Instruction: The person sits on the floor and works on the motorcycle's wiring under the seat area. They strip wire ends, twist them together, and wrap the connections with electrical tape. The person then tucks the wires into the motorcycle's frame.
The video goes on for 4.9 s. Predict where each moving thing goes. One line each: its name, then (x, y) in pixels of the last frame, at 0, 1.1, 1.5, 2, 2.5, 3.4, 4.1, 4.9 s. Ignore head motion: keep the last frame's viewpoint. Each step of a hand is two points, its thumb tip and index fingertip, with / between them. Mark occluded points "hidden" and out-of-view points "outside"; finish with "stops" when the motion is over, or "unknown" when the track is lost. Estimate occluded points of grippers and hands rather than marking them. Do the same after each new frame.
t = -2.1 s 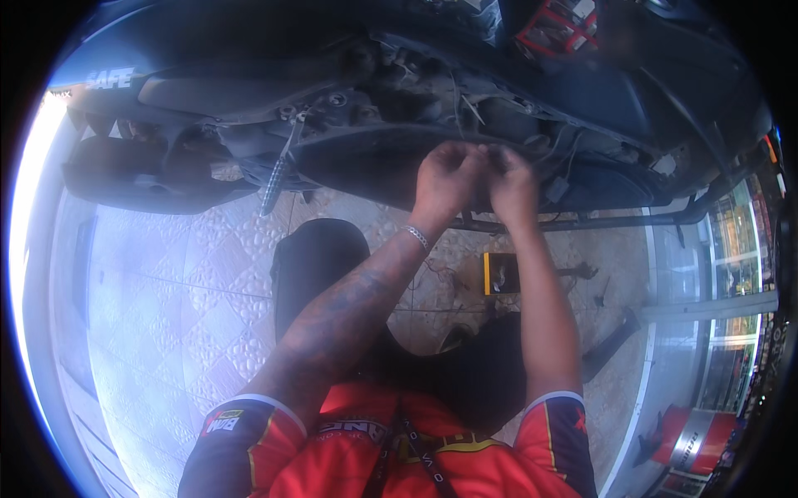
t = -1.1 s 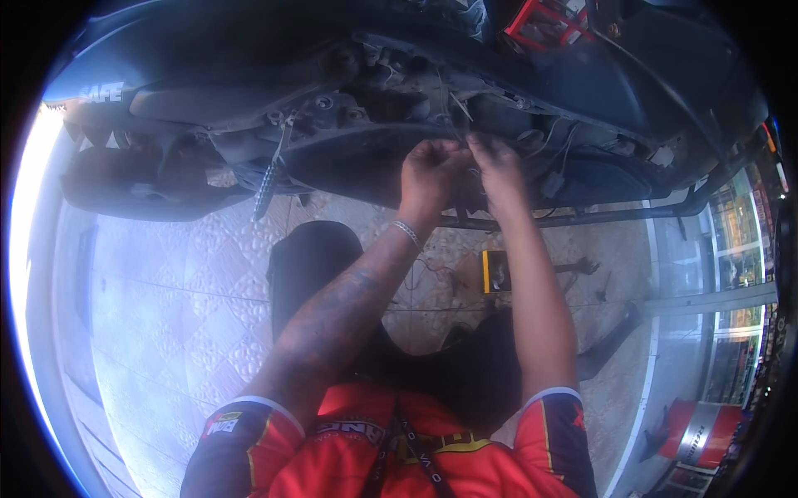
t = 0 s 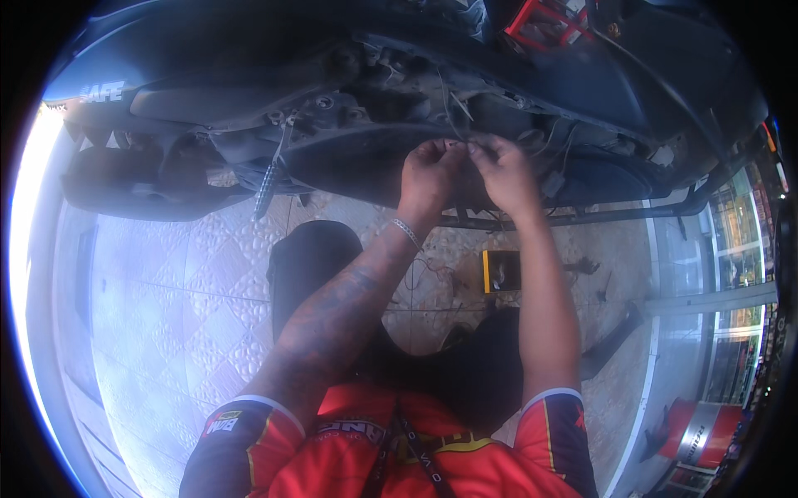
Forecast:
right hand: (472, 145)/(471, 142) (465, 163)/(470, 143) (462, 153)/(465, 147) (465, 146)/(459, 145) (467, 141)/(457, 141) (470, 145)/(471, 140) (460, 160)/(463, 149) (458, 146)/(452, 143)

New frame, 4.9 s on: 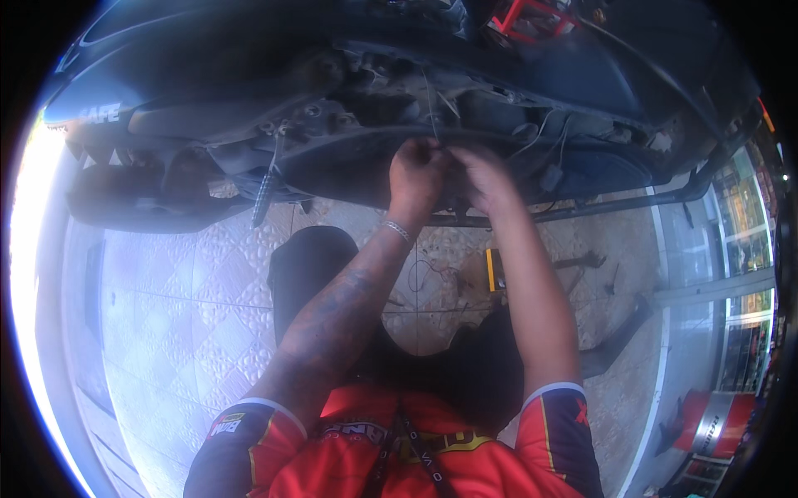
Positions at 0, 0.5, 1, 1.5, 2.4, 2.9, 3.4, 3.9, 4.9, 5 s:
thin spliced motorcycle wires: (438, 138) (440, 139) (440, 137) (438, 137) (445, 146) (436, 152) (434, 152) (435, 153) (427, 152) (429, 159)
left hand: (442, 153)/(440, 146) (442, 151)/(441, 147) (443, 153)/(443, 144) (448, 152)/(444, 144) (452, 173)/(445, 158) (441, 173)/(437, 162) (439, 169)/(436, 160) (441, 169)/(437, 162) (429, 176)/(431, 168) (420, 182)/(424, 170)
right hand: (450, 145)/(443, 143) (453, 149)/(450, 150) (446, 139)/(446, 143) (450, 139)/(449, 141) (470, 156)/(471, 152) (453, 187)/(456, 176) (446, 181)/(445, 169) (443, 180)/(444, 168) (444, 194)/(448, 181) (452, 193)/(464, 172)

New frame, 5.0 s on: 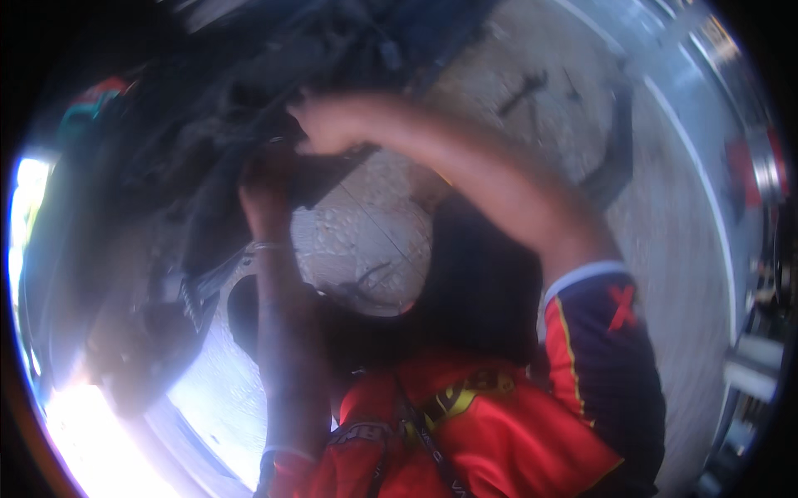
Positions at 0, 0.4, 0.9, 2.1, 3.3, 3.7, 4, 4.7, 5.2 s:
black electrical tape roll: hidden (526, 227) hidden (297, 139) (300, 139) (288, 141) (294, 143) (298, 153) (294, 157)
thin spliced motorcycle wires: (277, 139) (250, 142) (260, 141) (263, 136) (265, 133) (256, 136) stops
left hand: (288, 162)/(282, 151) (259, 155)/(258, 147) (273, 155)/(269, 147) (281, 142)/(279, 137) (285, 139)/(284, 135) (281, 136)/(277, 135) (283, 134)/(279, 133) (281, 137)/(275, 137) (277, 138)/(270, 135)
right hand: (301, 152)/(303, 123) (530, 137)/(537, 142) (514, 230)/(529, 224) (294, 121)/(289, 123) (301, 116)/(306, 111) (287, 110)/(293, 118) (294, 110)/(297, 126) (303, 131)/(299, 134) (298, 138)/(293, 129)

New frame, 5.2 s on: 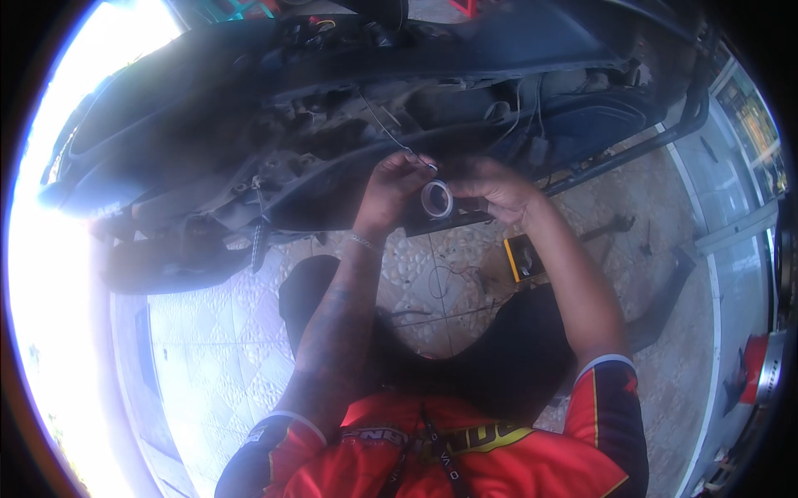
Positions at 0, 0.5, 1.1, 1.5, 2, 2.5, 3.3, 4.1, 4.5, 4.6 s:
black electrical tape roll: (438, 199) (444, 166) (440, 170) (431, 156) (432, 132) (443, 124) (431, 188) (428, 150) (427, 143) (427, 141)
thin spliced motorcycle wires: (410, 151) (407, 152) (408, 153) (397, 151) (398, 150) (394, 148) stops
right hand: (449, 186)/(444, 173) (436, 177)/(451, 157) (434, 188)/(442, 146) (435, 171)/(426, 137) (438, 124)/(442, 115) (465, 125)/(471, 111) (436, 178)/(440, 154) (429, 165)/(426, 135) (426, 160)/(423, 132) (432, 148)/(428, 129)

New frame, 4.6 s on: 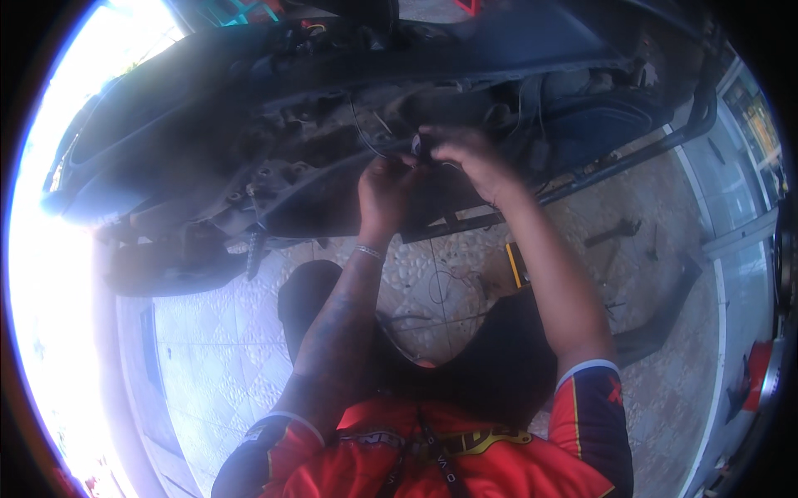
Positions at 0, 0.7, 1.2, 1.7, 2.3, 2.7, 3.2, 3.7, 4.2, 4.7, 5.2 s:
black electrical tape roll: (421, 147) (445, 176) (434, 161) (433, 156) (429, 158) (445, 160) (442, 163) (435, 150) (437, 163) (430, 163) (430, 158)
thin spliced motorcycle wires: (383, 156) (383, 157) (377, 157) (366, 157) (360, 153) (369, 152) (371, 154) (375, 155) (368, 154) (373, 155) (376, 154)
left hand: (419, 169)/(412, 162) (421, 167)/(414, 162) (416, 169)/(407, 163) (403, 168)/(355, 137) (413, 174)/(407, 162) (418, 176)/(414, 167) (420, 177)/(413, 169) (423, 178)/(418, 171) (414, 173)/(413, 169) (419, 178)/(421, 172) (427, 175)/(422, 164)
right hand: (427, 155)/(423, 135) (430, 184)/(442, 162) (429, 177)/(430, 147) (429, 169)/(431, 141) (425, 173)/(429, 145) (433, 175)/(435, 159) (435, 173)/(435, 163) (424, 154)/(427, 147) (436, 154)/(439, 145) (435, 182)/(433, 142) (426, 171)/(421, 135)

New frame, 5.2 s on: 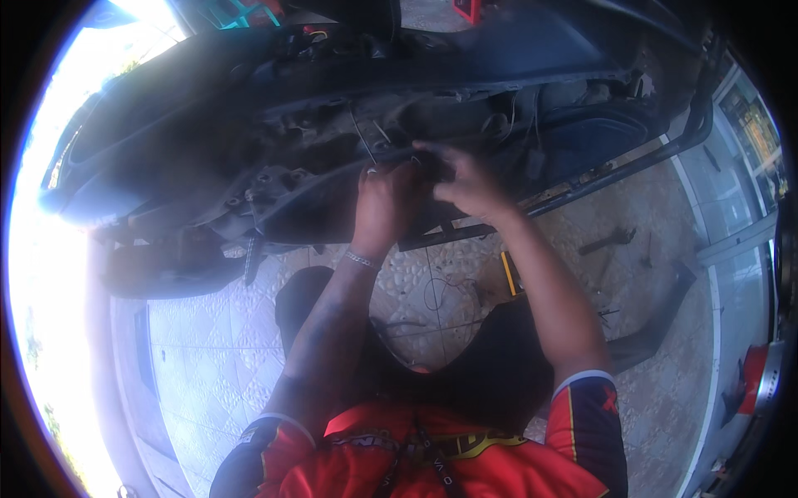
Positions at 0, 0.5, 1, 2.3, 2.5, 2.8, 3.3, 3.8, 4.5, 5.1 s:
black electrical tape roll: (430, 167) (447, 188) (434, 173) (444, 194) (429, 204) (431, 168) (440, 161) (457, 163) (432, 182) (461, 183)
left hand: (427, 184)/(422, 173) (425, 185)/(416, 182) (420, 187)/(416, 187) (421, 187)/(418, 178) (417, 189)/(417, 179) (423, 188)/(423, 181) stops
right hand: (426, 180)/(422, 144) (460, 164)/(454, 166) (433, 192)/(443, 154) (451, 184)/(441, 172) (436, 201)/(433, 167) (424, 190)/(434, 150) (430, 177)/(441, 141) (468, 153)/(459, 145) (425, 196)/(432, 156) (463, 171)/(461, 154)

